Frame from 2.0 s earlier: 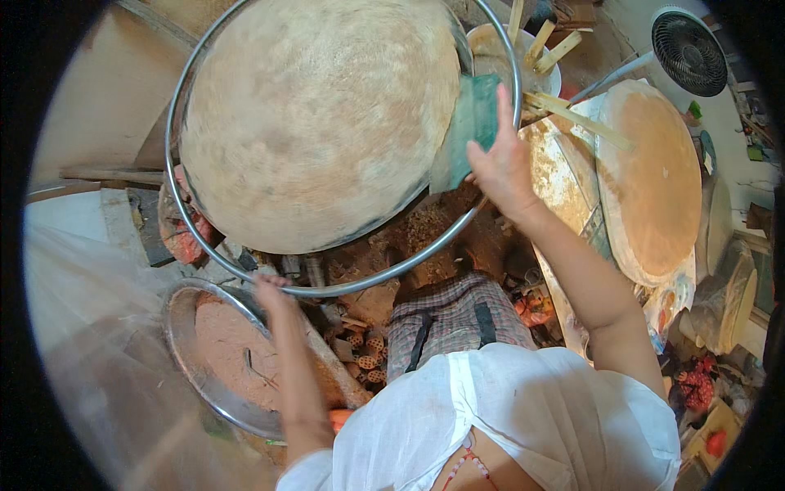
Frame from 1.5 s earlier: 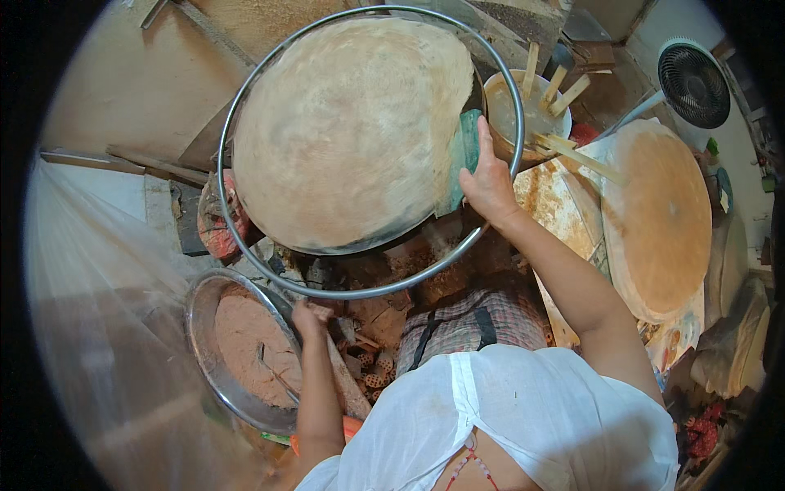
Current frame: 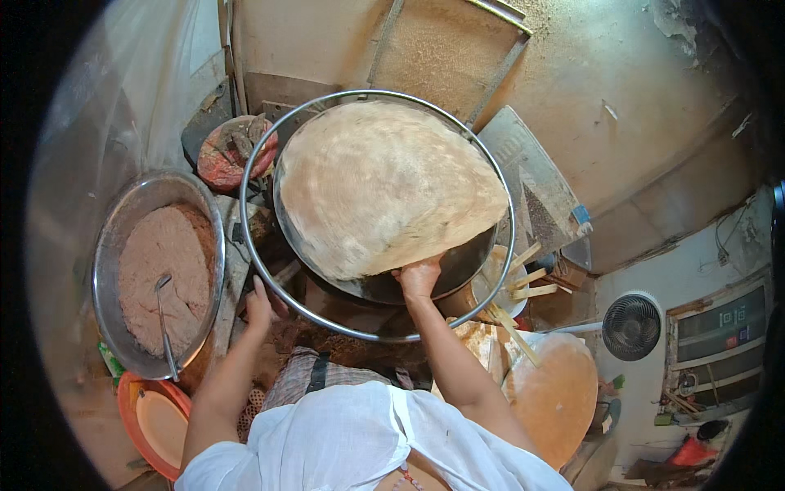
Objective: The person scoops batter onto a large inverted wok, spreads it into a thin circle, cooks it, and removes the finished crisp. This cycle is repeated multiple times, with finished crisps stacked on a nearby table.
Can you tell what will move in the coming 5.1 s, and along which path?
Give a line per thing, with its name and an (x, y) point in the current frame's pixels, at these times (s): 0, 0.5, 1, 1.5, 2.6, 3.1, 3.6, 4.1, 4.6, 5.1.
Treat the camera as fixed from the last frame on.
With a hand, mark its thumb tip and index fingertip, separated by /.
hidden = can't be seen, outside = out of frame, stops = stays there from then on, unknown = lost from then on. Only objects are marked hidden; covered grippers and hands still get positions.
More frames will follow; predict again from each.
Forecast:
large round crisp: (386, 187) (383, 192) (400, 181) (397, 189) (448, 127) (493, 190) (440, 226) (408, 235) (424, 208) (590, 365)
green scraper: hidden (356, 285) (439, 290) (302, 258) (369, 191) (539, 259) (472, 385) (457, 390) stops
inverted wok with metal ring: (386, 203) (388, 204) (407, 202) stops
left hand: (262, 274)/(279, 293) (278, 262)/(276, 275) (367, 249)/(368, 245) (290, 235)/(315, 213) (415, 76)/(412, 77) (432, 196)/(442, 195) (360, 254)/(365, 250) (333, 282)/(337, 281) (316, 297)/(322, 314) (482, 349)/(487, 347)
right hand: (415, 251)/(439, 244) (367, 281)/(396, 271) (433, 291)/(469, 277) (327, 250)/(339, 242) (390, 204)/(387, 194) (541, 275)/(543, 265) (464, 402)/(477, 393) (364, 305)/(373, 290) (466, 166)/(471, 163) (632, 407)/(629, 402)

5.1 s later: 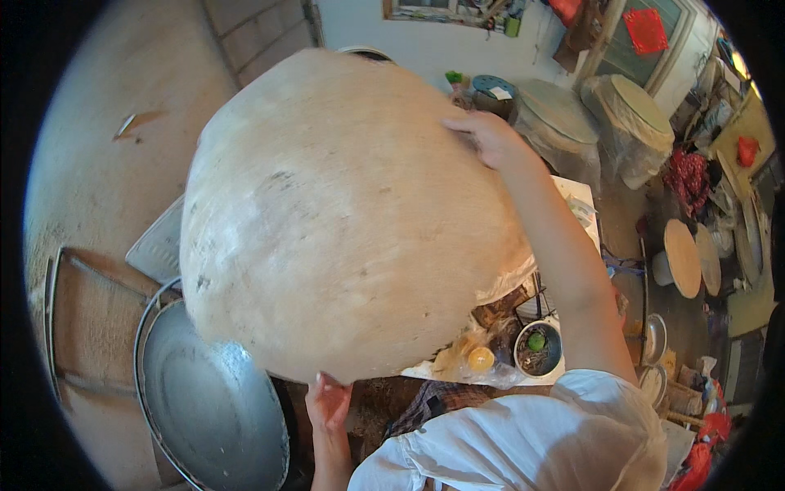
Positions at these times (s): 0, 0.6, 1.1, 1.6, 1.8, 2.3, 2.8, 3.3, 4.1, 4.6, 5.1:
large round crisp: (350, 215) (457, 203) stops
long wooden spreader: hidden (324, 313) (324, 313) (324, 313) hidden hidden hidden hidden (349, 358) (354, 366) (332, 365)
left hand: (316, 378)/(321, 358) (396, 251)/(395, 250) (397, 311)/(404, 323) (385, 374)/(396, 381) (374, 409)/(385, 413) (380, 434)/(395, 432) (333, 413)/(359, 417) (234, 445)/(252, 420) outside outside outside
right hand: (441, 123)/(434, 124) (545, 227)/(541, 228) (559, 271)/(558, 273) (523, 361)/(527, 357) (520, 354)/(523, 348) (518, 344)/(520, 343) (343, 352)/(347, 355) (312, 313)/(316, 302) (348, 344)/(354, 348) (337, 357)/(343, 364) (340, 359)/(348, 371)

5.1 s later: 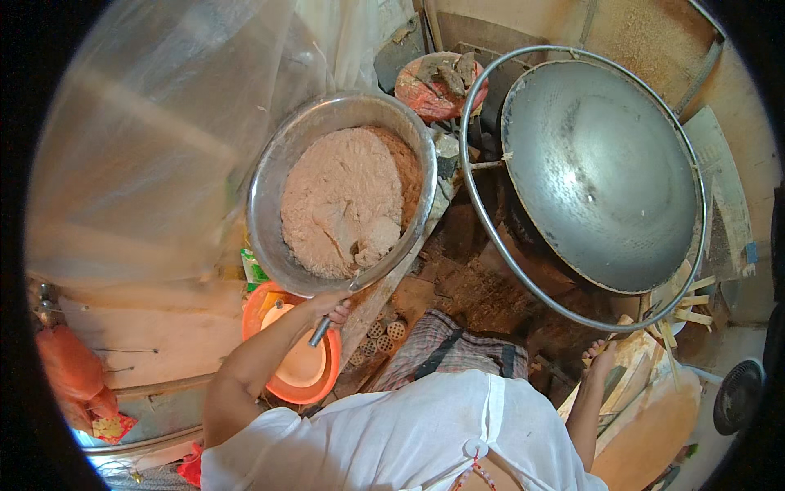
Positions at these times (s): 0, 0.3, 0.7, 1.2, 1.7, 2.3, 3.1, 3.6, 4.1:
inverted wok with metal ring: (599, 176) (599, 176) (599, 176) (599, 176) (599, 176) (602, 176) (598, 174) (600, 175) (585, 161)
metal ladle: (346, 292) (366, 273) (479, 168) (593, 225) (385, 241) (409, 253) stops
long wooden spreader: (619, 334) (641, 339) (645, 295) (661, 283) (634, 243) (647, 250) (642, 246) (635, 247) (645, 226)
lump of thick batter: (378, 239) (382, 193) (526, 138) (621, 251) (648, 254) (661, 252) (659, 257) (650, 262) (656, 248)
left hand: (350, 292)/(342, 304) (370, 272)/(365, 293) (445, 221)/(434, 236) (532, 245)/(516, 262) (371, 234)/(365, 243) (487, 209)/(488, 225) (483, 215)/(478, 218) (448, 192)/(453, 206) (460, 185)/(456, 192)
right hand: (616, 339)/(602, 340) (627, 345)/(610, 342) (614, 340)/(588, 343) (628, 326)/(600, 334) (610, 299)/(592, 315) (624, 319)/(616, 327) (619, 310)/(610, 316) (612, 320)/(609, 323) (624, 293)/(610, 307)

